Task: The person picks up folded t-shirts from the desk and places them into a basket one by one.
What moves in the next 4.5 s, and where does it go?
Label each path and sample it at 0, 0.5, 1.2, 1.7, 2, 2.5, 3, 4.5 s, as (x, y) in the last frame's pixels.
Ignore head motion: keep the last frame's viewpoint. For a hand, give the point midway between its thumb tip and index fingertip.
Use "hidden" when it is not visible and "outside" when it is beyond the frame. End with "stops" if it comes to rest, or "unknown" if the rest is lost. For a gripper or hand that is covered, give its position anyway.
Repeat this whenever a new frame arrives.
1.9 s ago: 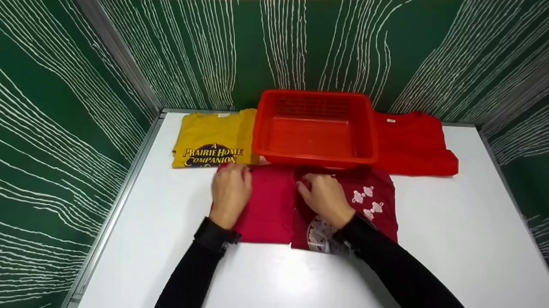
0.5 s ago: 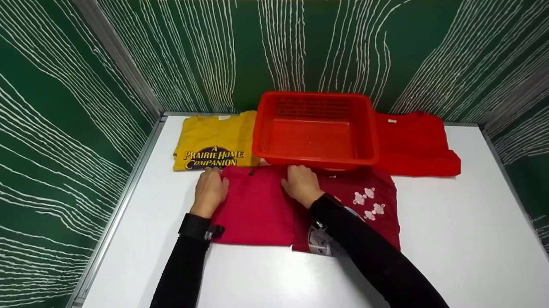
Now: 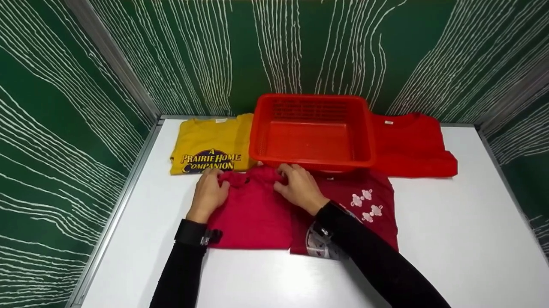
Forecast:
plain pink t-shirt: (252, 208) (250, 209) (251, 209) (265, 186) (291, 172) (315, 155) (315, 139) (311, 141)
left hand: (236, 176) (237, 171) (233, 177) (239, 164) (258, 155) (283, 131) (290, 103) (293, 123)
right hand: (288, 177) (289, 179) (294, 178) (320, 166) (352, 150) (376, 125) (370, 99) (356, 120)

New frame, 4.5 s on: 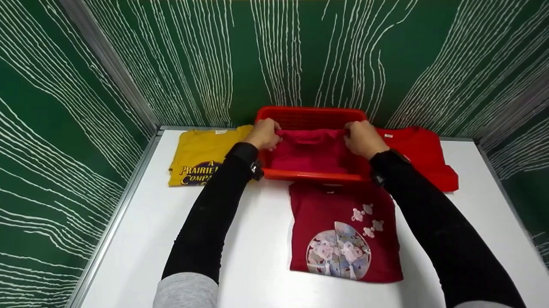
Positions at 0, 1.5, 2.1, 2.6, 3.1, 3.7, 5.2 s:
maroon t-shirt with round floral print: (345, 231) (345, 231) (345, 232) (338, 231) (315, 229) (310, 227) (311, 231)
left hand: (293, 135) (324, 181) (322, 204) (315, 204) (296, 202) (283, 190) (285, 197)
right hand: (356, 133) (342, 171) (378, 206) (373, 209) (351, 206) (362, 191) (356, 199)

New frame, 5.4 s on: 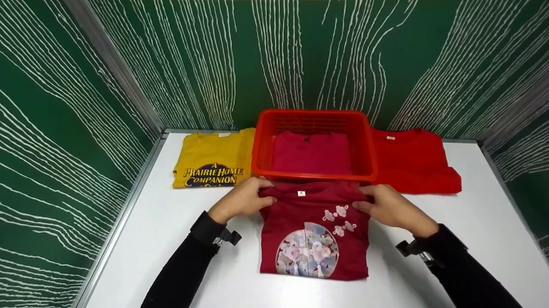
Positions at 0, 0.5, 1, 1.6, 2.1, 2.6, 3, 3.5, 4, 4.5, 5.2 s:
maroon t-shirt with round floral print: (314, 228) (319, 204) (319, 180) (316, 154) (316, 153) (315, 159) (314, 155) stops
left hand: (287, 196) (289, 179) (283, 156) (286, 122) (287, 118) (292, 131) (291, 128) (291, 122) (290, 112) (298, 144) (302, 167)
right hand: (363, 202) (375, 181) (376, 161) (372, 124) (367, 125) (359, 140) (357, 137) (358, 132) (359, 125) (344, 145) (349, 171)

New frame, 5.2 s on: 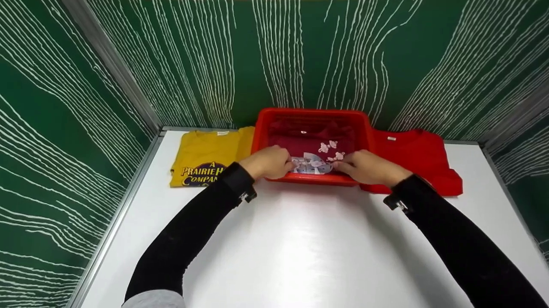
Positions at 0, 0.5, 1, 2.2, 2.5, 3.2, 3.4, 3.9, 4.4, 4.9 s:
yellow t-shirt with lettering: (212, 158) (212, 158) (212, 158) (213, 183) (214, 185) (213, 196) (216, 205) (241, 218) (281, 223) (310, 226)
left hand: (302, 167) (306, 167) (243, 151) (230, 184) (221, 176) (213, 179) (216, 185) (238, 198) (273, 209) (299, 215)
right hand: (349, 172) (344, 173) (343, 224) (290, 217) (256, 193) (249, 204) (250, 215) (278, 229) (323, 231) (356, 232)

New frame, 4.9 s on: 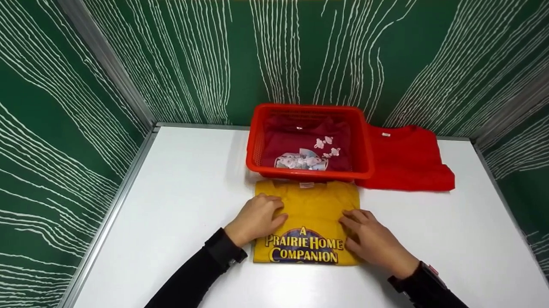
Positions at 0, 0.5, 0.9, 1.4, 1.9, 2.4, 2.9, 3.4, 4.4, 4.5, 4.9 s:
yellow t-shirt with lettering: (307, 222) (309, 222) (308, 223) (308, 223) (307, 224) (313, 200) (316, 176) (313, 156) (311, 150) stops
left hand: (295, 211) (280, 188) (279, 186) (280, 190) (280, 188) (275, 173) (270, 151) (274, 122) (279, 119) (279, 120) (277, 124)
right hand: (352, 227) (364, 189) (355, 192) (352, 188) (359, 191) (377, 184) (385, 157) (379, 129) (363, 125) (362, 127) (358, 130)

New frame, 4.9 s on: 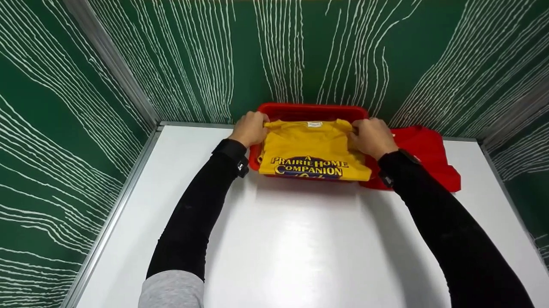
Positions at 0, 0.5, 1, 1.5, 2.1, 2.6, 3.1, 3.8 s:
plain red t-shirt: (422, 153) (422, 153) (422, 153) (422, 153) (422, 153) (422, 153) (422, 153) (400, 164)
left hand: (280, 125) (281, 124) (282, 117) (284, 110) (304, 154) (311, 165) (337, 208) (351, 210)
right hand: (363, 131) (363, 129) (364, 124) (368, 120) (340, 155) (346, 156) (411, 148) (422, 169)

